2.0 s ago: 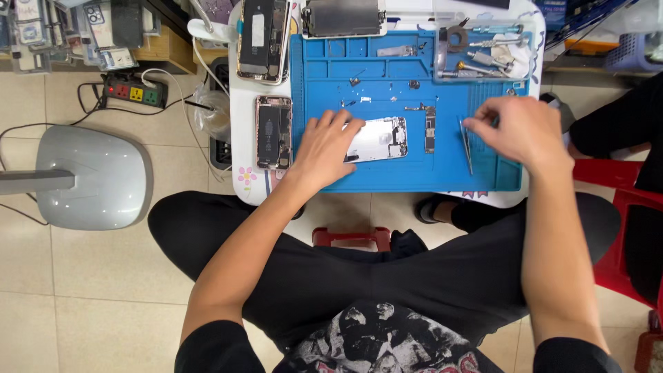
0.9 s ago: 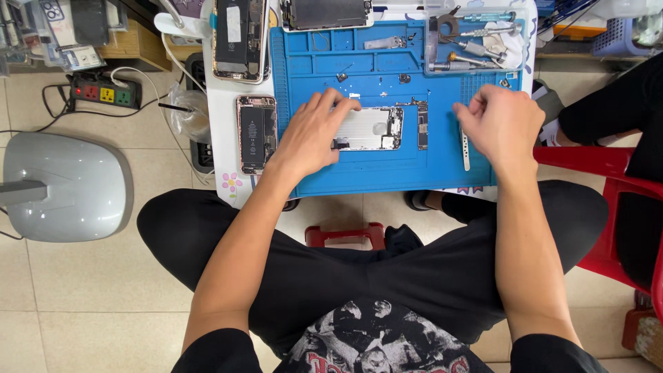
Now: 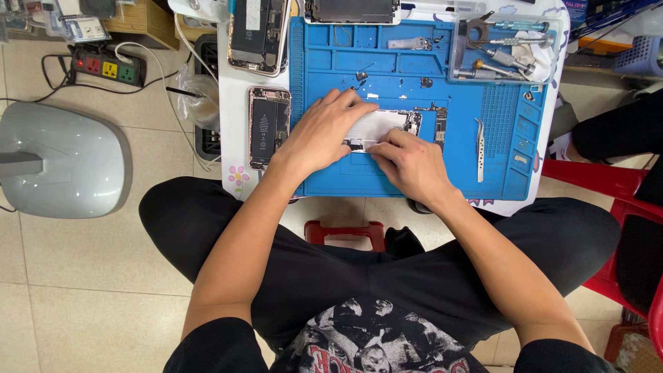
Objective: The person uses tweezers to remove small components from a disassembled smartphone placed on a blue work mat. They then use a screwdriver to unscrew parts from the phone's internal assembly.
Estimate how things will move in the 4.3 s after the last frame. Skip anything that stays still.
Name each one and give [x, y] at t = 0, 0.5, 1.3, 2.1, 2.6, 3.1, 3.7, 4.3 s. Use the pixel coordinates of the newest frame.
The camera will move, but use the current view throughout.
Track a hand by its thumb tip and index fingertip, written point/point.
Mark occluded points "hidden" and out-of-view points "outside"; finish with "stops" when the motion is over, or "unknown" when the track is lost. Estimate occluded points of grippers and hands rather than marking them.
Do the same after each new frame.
open silver phone housing: [373, 131] [372, 135] [372, 135] [372, 135] [373, 136] [379, 136] [396, 122] [396, 119]
left hand: [344, 154]/[371, 112] [349, 145]/[366, 118] [349, 145]/[364, 117] [343, 138]/[363, 119] [338, 130]/[365, 116] [340, 137]/[360, 130] [388, 131]/[395, 109] [388, 127]/[390, 109]
right hand: [377, 153]/[375, 155] [371, 159]/[370, 153] [367, 164]/[365, 161] [361, 160]/[363, 151] [404, 152]/[404, 146] [425, 127]/[424, 121] [426, 119]/[421, 115] [435, 117]/[431, 104]

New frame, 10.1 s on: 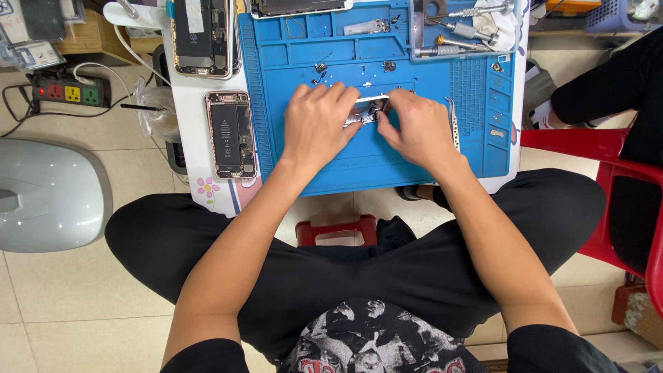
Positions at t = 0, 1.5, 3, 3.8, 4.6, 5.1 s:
right hand: [380, 109]/[388, 114] [372, 123]/[385, 118] [371, 119]/[383, 119] [372, 120]/[382, 115] [374, 123]/[379, 113] [416, 109]/[425, 103]

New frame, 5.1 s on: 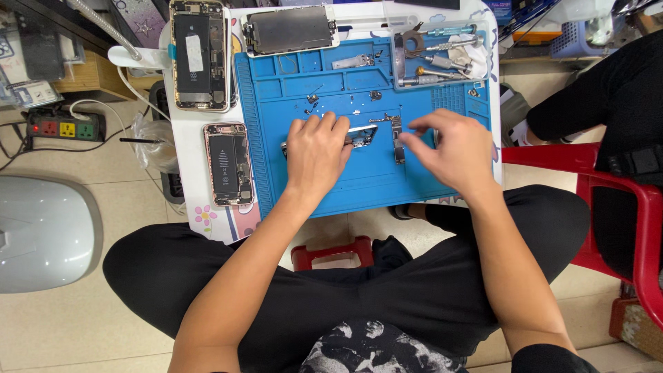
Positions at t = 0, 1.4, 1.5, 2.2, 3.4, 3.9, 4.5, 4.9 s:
curved metal tweezers: hidden [493, 128] [501, 127] [480, 124] stops
right hand: [403, 134]/[411, 128] [471, 125]/[473, 124] [480, 120]/[478, 120] [465, 119]/[462, 117] stops

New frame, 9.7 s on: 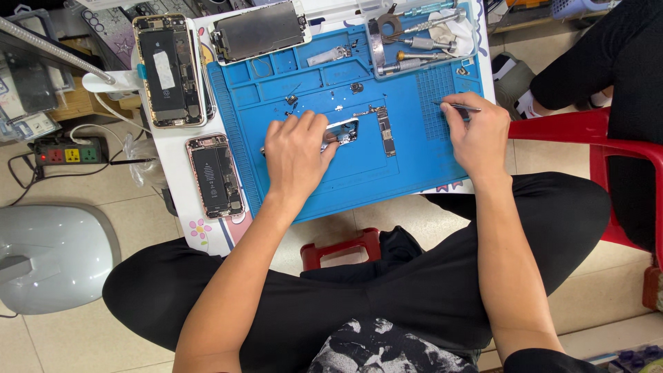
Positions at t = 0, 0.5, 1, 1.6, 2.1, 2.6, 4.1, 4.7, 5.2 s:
curved metal tweezers: [460, 107] [451, 111] [379, 147] [372, 161] [370, 167] [371, 166] [373, 155] stops
right hand: [447, 103]/[445, 101] [433, 107]/[427, 107] [364, 148]/[360, 151] [357, 155]/[350, 160] [357, 161]/[348, 164] [359, 161]/[350, 163] [360, 155]/[359, 151] stops

